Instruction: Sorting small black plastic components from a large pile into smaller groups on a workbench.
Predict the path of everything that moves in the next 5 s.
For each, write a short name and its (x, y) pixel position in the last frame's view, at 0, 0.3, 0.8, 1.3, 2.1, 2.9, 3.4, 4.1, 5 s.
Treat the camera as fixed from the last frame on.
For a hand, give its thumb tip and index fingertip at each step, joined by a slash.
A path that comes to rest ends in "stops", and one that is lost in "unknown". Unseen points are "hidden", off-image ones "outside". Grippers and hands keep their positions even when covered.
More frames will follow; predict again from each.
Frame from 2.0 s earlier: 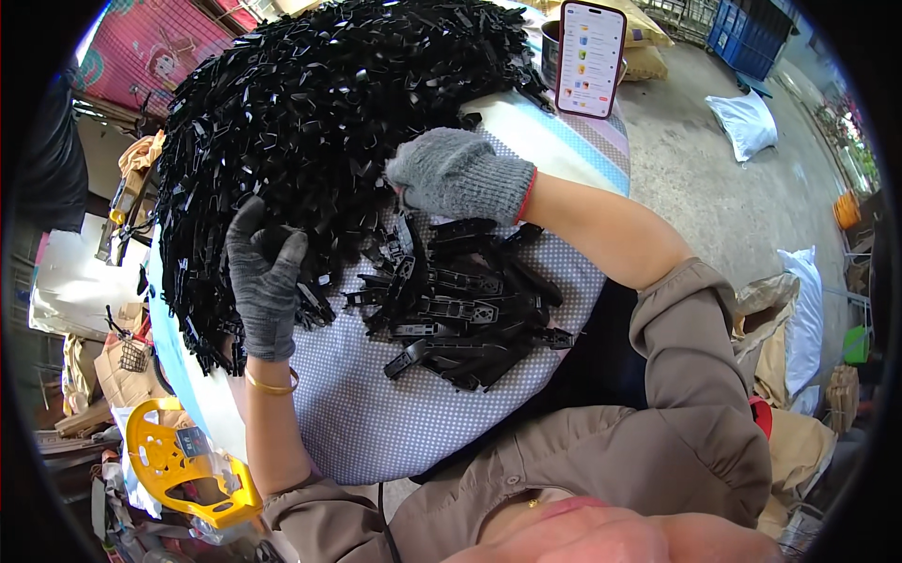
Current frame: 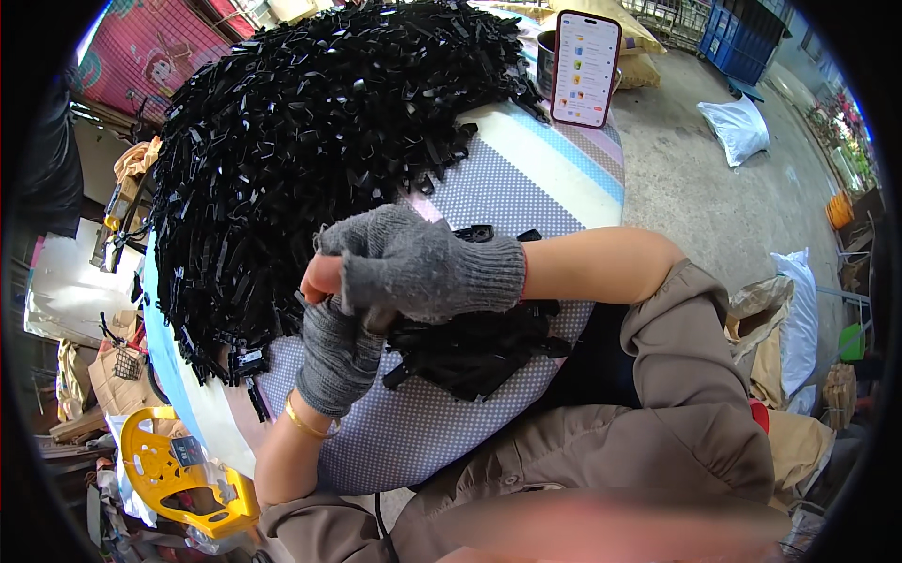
black plastic clip: (338, 300) (395, 323) hidden hidden hidden hidden hidden hidden hidden
black plastic clip: hidden hidden hidden hidden (275, 251) (348, 258) (368, 246) (392, 256) (405, 286)
left hand: (385, 286)/(381, 259) (383, 332)/(381, 303) (307, 331)/(301, 305) (316, 301)/(327, 271) (282, 261)/(275, 252) (334, 285)/(338, 235) (354, 263)/(366, 244) (378, 273)/(386, 265) (395, 300)/(392, 286)
right hand: (309, 279)/(341, 297) (375, 174)/(396, 155) (387, 210)/(398, 188) (389, 212)/(384, 207) (420, 219)/(409, 206) (381, 203)/(377, 200) (365, 221)/(364, 227) (344, 227)/(342, 241) (598, 98)/(621, 108)

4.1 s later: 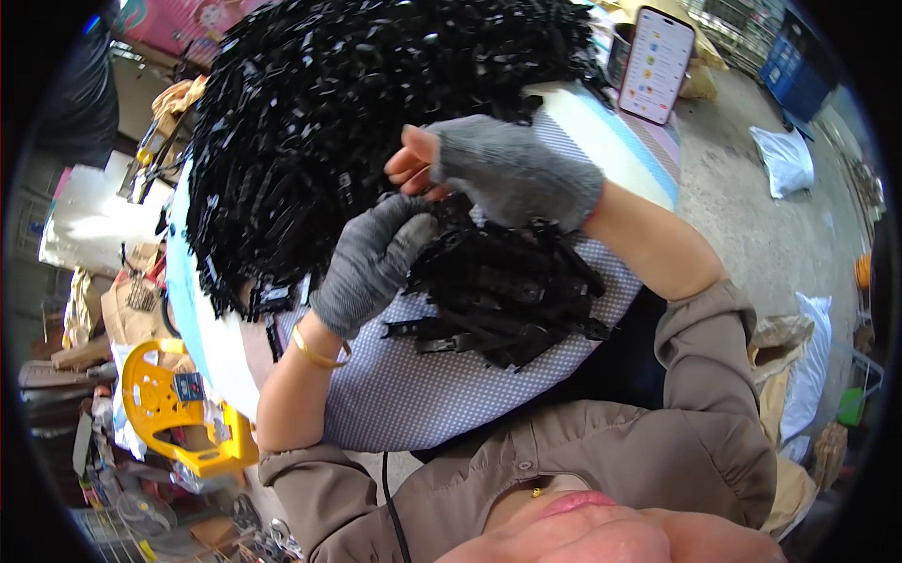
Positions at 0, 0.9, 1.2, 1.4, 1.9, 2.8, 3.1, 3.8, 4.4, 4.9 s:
black plastic clip: (445, 208) (454, 240) (454, 239) (454, 239) (456, 242) (461, 243) (462, 243) (463, 243) (463, 243) hidden
left hand: (429, 222)/(437, 216) (442, 253)/(441, 239) (440, 253)/(438, 238) (442, 253)/(438, 237) (445, 255)/(443, 238) (448, 258)/(445, 239) unknown
right hand: (408, 166)/(398, 184) (662, 95)/(682, 109) (663, 82)/(680, 102) (674, 71)/(676, 96) (667, 75)/(673, 96) (670, 75)/(670, 95) (659, 73)/(667, 93) (674, 71)/(676, 97) (664, 83)/(675, 106) (663, 96)/(671, 101)

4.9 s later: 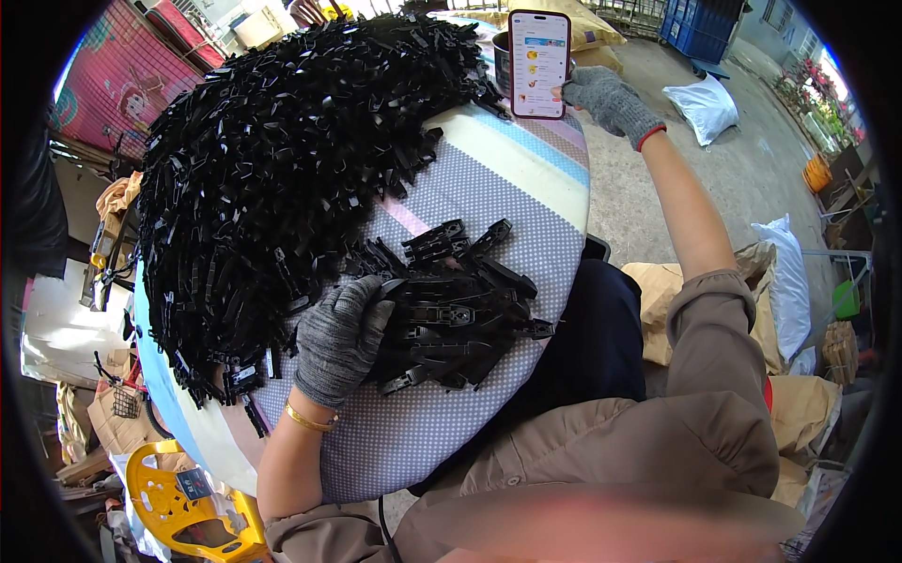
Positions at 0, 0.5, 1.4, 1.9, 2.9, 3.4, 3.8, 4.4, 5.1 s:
black plastic clip: hidden hidden hidden (390, 289) (393, 287) (396, 285) (393, 287) (390, 290) (366, 338)
right hand: (553, 91)/(564, 93) (545, 76)/(559, 90) (545, 85)/(565, 94) (545, 76)/(563, 95) (552, 74)/(565, 94) (558, 91)/(569, 97) (554, 95)/(566, 94) (435, 205)/(450, 191) (367, 229)/(371, 215)

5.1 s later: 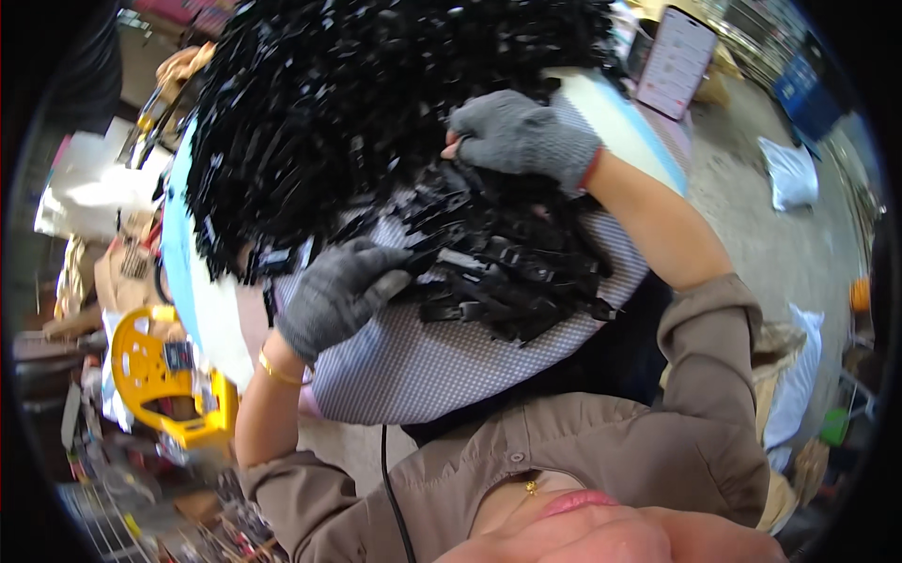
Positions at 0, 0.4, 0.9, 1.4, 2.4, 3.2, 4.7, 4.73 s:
black plastic clip: hidden hidden (354, 163) (416, 155) (417, 165) (472, 255) hidden hidden
left hand: (400, 279)/(402, 258) (371, 179)/(356, 179) (370, 166)/(348, 155) (403, 174)/(411, 150) (408, 175)/(418, 172) (467, 273)/(467, 226) (315, 165)/(319, 139) (321, 168)/(325, 141)
right hand: (453, 151)/(460, 139) (448, 147)/(462, 138) (437, 155)/(436, 141) (420, 155)/(426, 141) (413, 133)/(422, 151) (459, 133)/(464, 109) (506, 115)/(510, 102) (509, 116)/(509, 101)

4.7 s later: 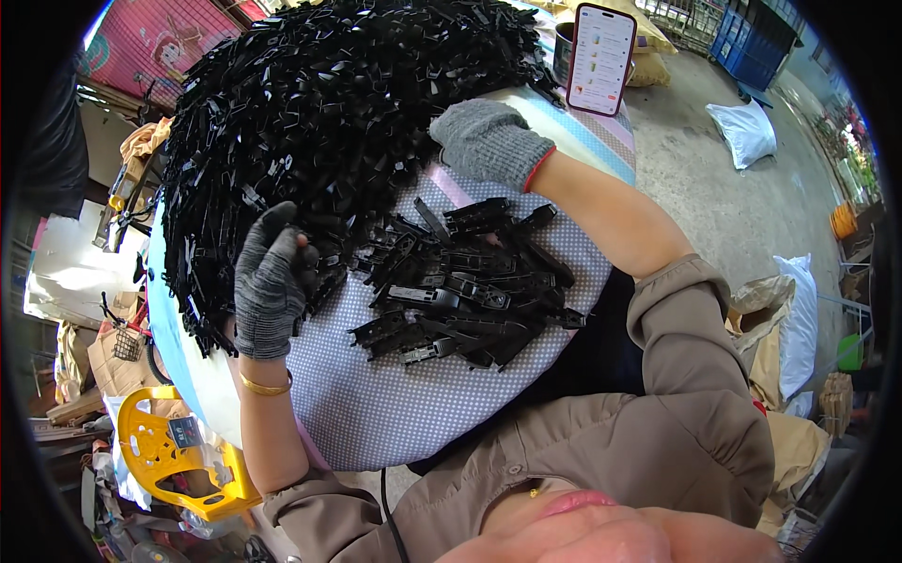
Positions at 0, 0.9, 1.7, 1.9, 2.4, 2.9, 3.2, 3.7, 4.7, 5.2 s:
black plastic clip: (302, 225) (350, 231) (372, 223) (370, 225) (376, 244) (442, 287) hidden hidden hidden hidden
black plastic clip: hidden hidden hidden hidden hidden hidden (285, 234) (292, 234) (374, 204) (375, 219)
small black plastic insert: hidden hidden hidden hidden hidden hidden hidden (410, 145) (377, 188) (379, 201)
left hand: (285, 234)/(286, 206) (337, 241)/(347, 225) (358, 239)/(368, 221) (356, 238)/(367, 223) (400, 262)/(403, 243) (437, 300)/(426, 260) (298, 246)/(276, 245) (299, 270)/(281, 261) (357, 237)/(356, 202) (353, 240)/(363, 221)
right hand: (453, 150)/(452, 135) (435, 147)/(438, 132) (371, 202)/(402, 217) (367, 206)/(398, 221) (328, 211)/(333, 253) (407, 148)/(428, 128) (428, 156)/(429, 134) (429, 164)/(425, 149) (381, 207)/(380, 208) (376, 185)/(372, 189)

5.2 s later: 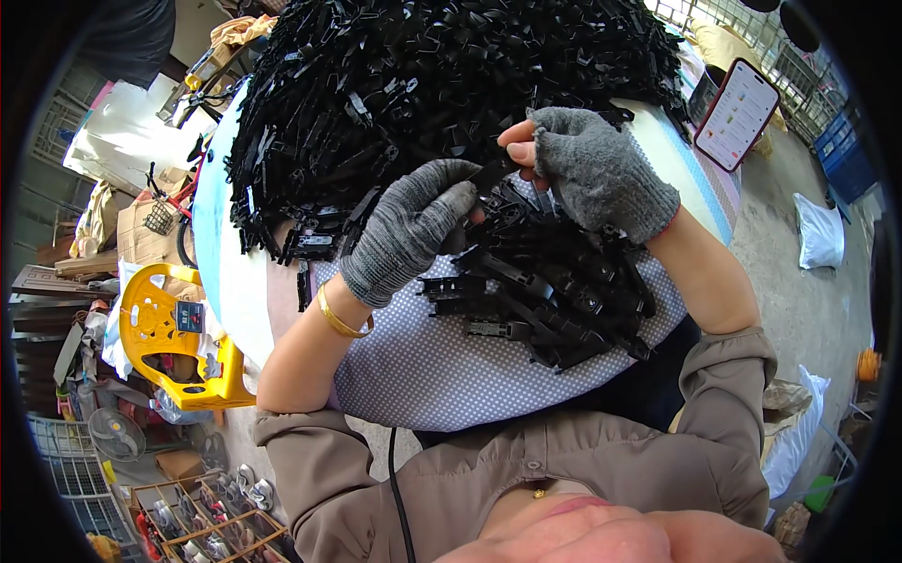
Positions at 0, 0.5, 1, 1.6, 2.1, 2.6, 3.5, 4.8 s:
black plastic clip: (489, 176) (490, 177) (520, 201) (513, 271) (458, 318) stops
left hand: (468, 188)/(479, 173) (466, 189)/(481, 178) (495, 217)/(501, 207) (499, 280)/(514, 249) (427, 188)/(430, 172) (408, 200)/(386, 162) (413, 198)/(394, 177) (400, 214)/(396, 184)
right hand: (513, 142)/(502, 145) (514, 150)/(502, 150) (496, 131)/(480, 170) (590, 119)/(599, 107) (724, 154)/(726, 127) (752, 125)/(760, 99) (732, 153)/(736, 126) (734, 148)/(740, 125)

